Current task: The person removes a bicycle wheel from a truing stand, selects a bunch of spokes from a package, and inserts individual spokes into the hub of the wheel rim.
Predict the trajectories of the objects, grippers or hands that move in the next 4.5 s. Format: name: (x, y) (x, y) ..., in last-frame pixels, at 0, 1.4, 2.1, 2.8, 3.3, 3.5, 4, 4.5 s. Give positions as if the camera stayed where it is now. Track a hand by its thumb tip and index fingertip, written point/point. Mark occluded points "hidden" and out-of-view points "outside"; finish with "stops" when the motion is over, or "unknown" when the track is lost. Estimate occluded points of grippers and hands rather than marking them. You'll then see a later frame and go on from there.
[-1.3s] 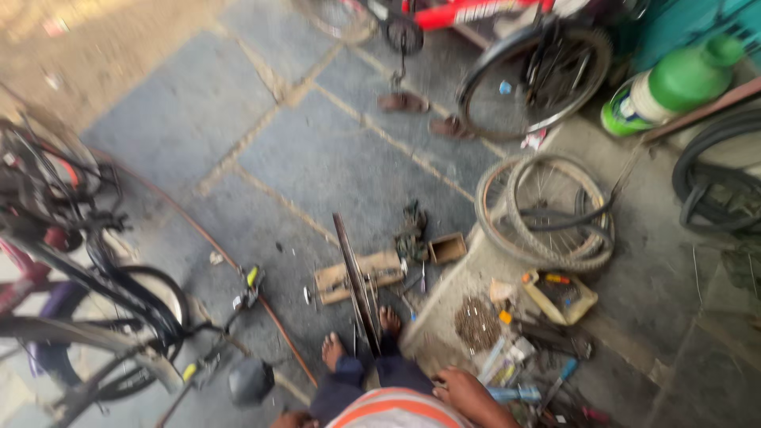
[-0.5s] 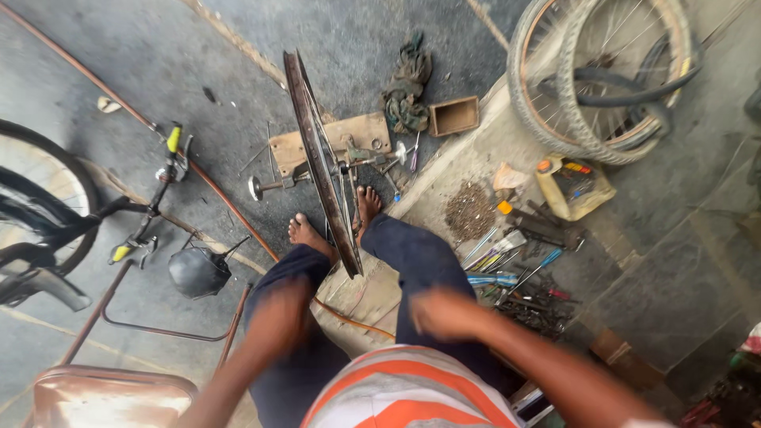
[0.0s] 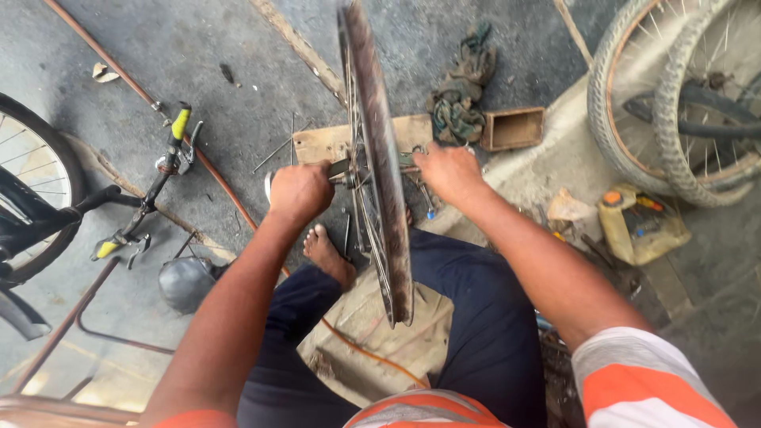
bicycle wheel without tire: (376, 166) (340, 167) (335, 170) (394, 181) (315, 183) (315, 225) stops
truing stand with wooden base: (357, 149) (377, 227) (384, 222) (359, 217) (397, 226) stops
left hand: (322, 181)/(322, 178) (324, 176)/(323, 173) (321, 179)/(319, 173) (335, 179)/(339, 157) (336, 254)/(337, 240) (325, 251)/(327, 250) (319, 266)/(320, 267) (325, 289)/(322, 289)
right hand: (426, 167)/(427, 163) (414, 183)/(407, 172) (414, 187)/(405, 173) (411, 185)/(423, 167) (498, 230)/(506, 217) (579, 321)/(582, 316) (547, 427)/outside outside

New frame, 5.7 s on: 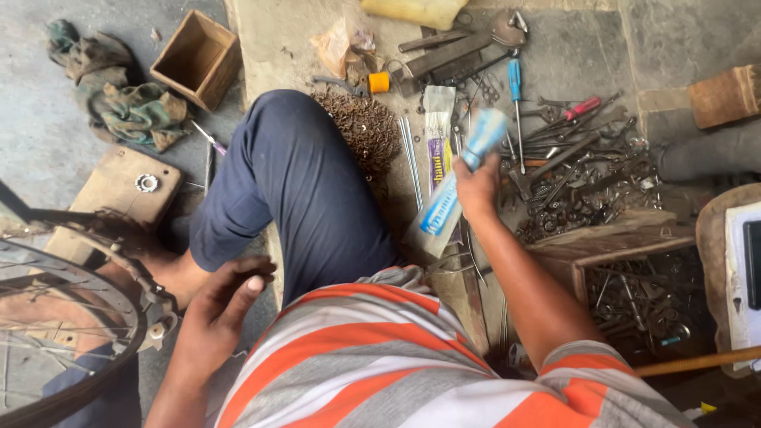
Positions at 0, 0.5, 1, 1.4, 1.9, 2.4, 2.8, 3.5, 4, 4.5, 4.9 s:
blue and clear spoke packet: (458, 184) (180, 209) (183, 229) (194, 239) (242, 242) (246, 236) (184, 218) (266, 271) (246, 274) (155, 317) (246, 248)
large bundle of black spokes: hidden hidden hidden hidden hidden hidden hidden (284, 206) (268, 203) (216, 225) (216, 219)
left hand: (262, 283)/(269, 264) (287, 171)/(277, 132) (287, 179)/(274, 162) (301, 182)/(292, 167) (281, 244)/(273, 226) (299, 232)/(292, 207) (265, 177)/(272, 154) (322, 288)/(323, 275) (293, 290)/(268, 264) (152, 213)/(213, 195) (134, 203)/(182, 197)
right hand: (454, 162)/(483, 158) (266, 145)/(282, 125) (275, 162)/(272, 152) (301, 146)/(306, 140) (310, 138)/(322, 146) (414, 78)/(424, 79) (460, 148)/(471, 142) (330, 277)/(330, 261) (303, 270)/(290, 253) (337, 255)/(318, 198) (388, 211)/(400, 204)

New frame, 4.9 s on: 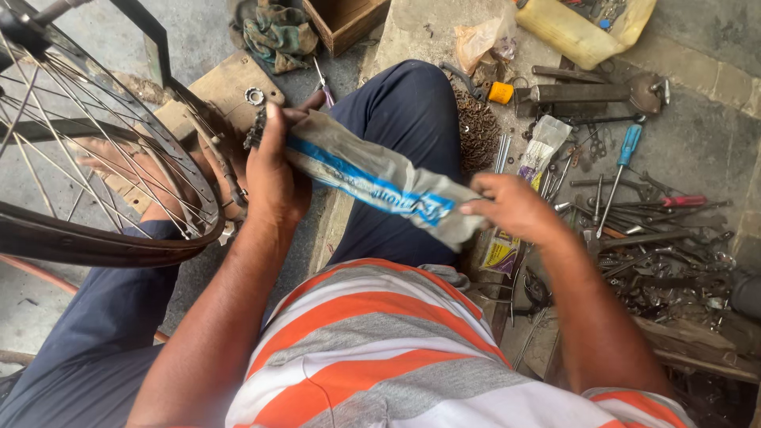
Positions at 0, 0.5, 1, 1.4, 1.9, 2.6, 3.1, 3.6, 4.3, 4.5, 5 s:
blue and clear spoke packet: (383, 181) (465, 210) (516, 235) stops
large bundle of black spokes: (321, 152) (321, 156) (337, 180) (324, 172) (293, 177) (304, 179) (331, 169) (350, 161) (606, 120) (599, 180) (603, 189)
thin bundle of black spokes: hidden hidden hidden hidden (411, 145) (400, 157) (413, 141) (383, 168) (323, 171) (331, 182) (357, 117)
left hand: (265, 110)/(301, 121) (233, 109)/(275, 118) (292, 85)/(340, 76) (355, 153)/(350, 138) (349, 155)/(348, 133) (365, 158)/(354, 136) (335, 131)/(348, 139) (347, 146)/(375, 143) (320, 121)/(341, 129) (324, 154)/(338, 150) (364, 122)/(361, 115)
right hand: (461, 209)/(474, 208) (539, 239)/(538, 226) (447, 206)/(431, 168) (373, 195)/(361, 169) (401, 178)/(397, 154) (404, 173)/(397, 160) (415, 158)/(403, 140) (387, 179)/(399, 144) (541, 160)/(575, 136) (564, 187)/(588, 181) (486, 176)/(499, 179)

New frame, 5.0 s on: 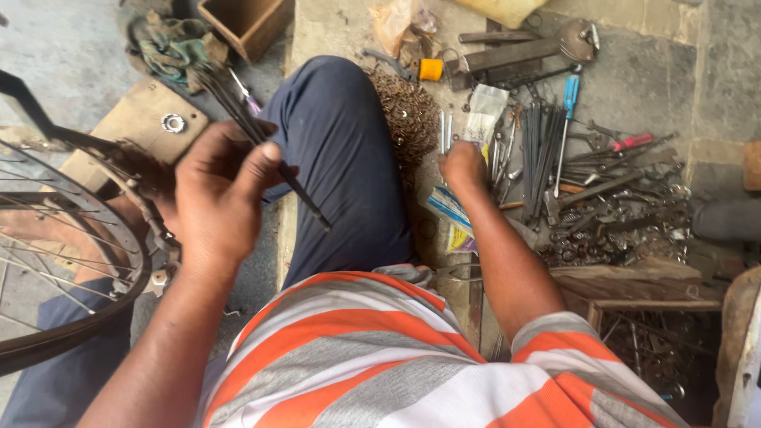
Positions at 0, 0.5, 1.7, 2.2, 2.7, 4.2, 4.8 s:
thin bundle of black spokes: (264, 145) (370, 115) (359, 145) (334, 135) (276, 81) (327, 48) (313, 113)
left hand: (273, 148)/(269, 141) (376, 137)/(350, 121) (359, 110)/(355, 108) (330, 102)/(328, 91) (271, 57)/(260, 42) (326, 33)/(319, 11) (286, 38)/(296, 36)
right hand: (440, 159)/(453, 160) (486, 134)/(492, 130) (448, 154)/(459, 149) (430, 159)/(445, 160) (459, 155)/(473, 155) (342, 82)/(334, 71) (320, 138)/(306, 133)

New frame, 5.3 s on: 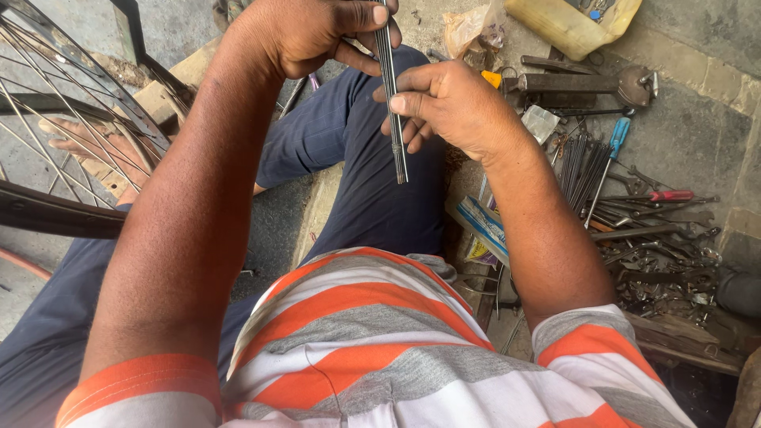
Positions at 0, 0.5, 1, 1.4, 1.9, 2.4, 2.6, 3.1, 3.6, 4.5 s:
thin bundle of black spokes: (391, 86) (386, 74) (396, 81) (395, 86) (387, 81) (398, 86) (408, 91) (505, 121) hidden hidden
single silver spoke: (396, 86) (392, 71) (404, 74) (400, 80) (392, 81) (404, 78) (413, 85) (509, 115) (532, 178) (593, 196)
left hand: (388, 11)/(393, 15) (386, 17)/(390, 12) (402, 54)/(407, 45) (395, 42)/(400, 35) (382, 35)/(387, 31) (402, 57)/(408, 49) (414, 60)/(419, 50) (386, 111)/(389, 107) (347, 144)/(350, 140) (322, 155)/(326, 152)
right hand: (392, 101)/(382, 99) (392, 105)/(383, 102) (399, 126)/(392, 119) (400, 127)/(396, 119) (396, 122)/(390, 112) (404, 132)/(399, 122) (411, 128)/(409, 124) (501, 126)/(511, 122) (514, 175)/(519, 173) (565, 193)/(592, 195)

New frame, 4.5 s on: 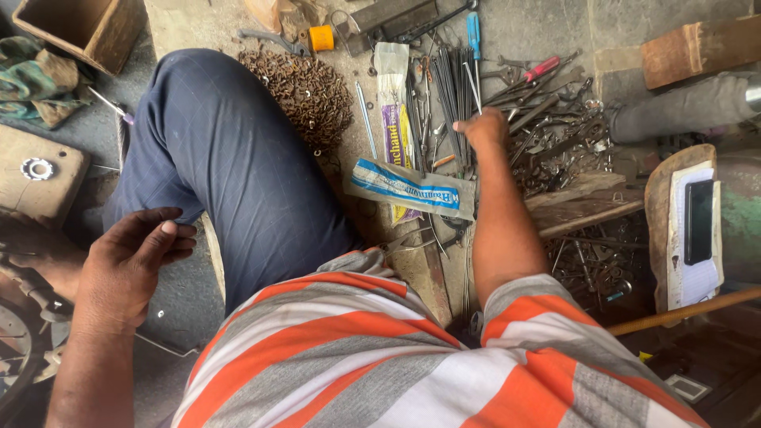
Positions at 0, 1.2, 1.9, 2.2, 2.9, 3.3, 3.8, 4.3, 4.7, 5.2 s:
large bundle of black spokes: (458, 107) (458, 107) (458, 107) (458, 107) (458, 107) (430, 120) (424, 124) (295, 147) (261, 124) (312, 117)
single silver spoke: (480, 119) (457, 121) (312, 146) (203, 205) (179, 218) (182, 223) (182, 227) (238, 177) (325, 125) (327, 123)
left hand: (170, 223)/(178, 213) (183, 198)/(188, 189) (256, 188)/(258, 173) (168, 164)/(201, 177) (158, 182)/(187, 191) (162, 186)/(189, 195) (162, 190)/(190, 199) (254, 153)/(272, 131) (345, 108)/(356, 88) (350, 119)/(357, 98)
right hand: (455, 126)/(479, 118) (433, 124)/(466, 109) (330, 183)/(322, 176) (392, 113)/(392, 114) (443, 113)/(453, 110) (428, 129)/(455, 115) (429, 125)/(441, 132) (414, 115)/(416, 91) (340, 129)/(336, 113) (352, 137)/(352, 126)

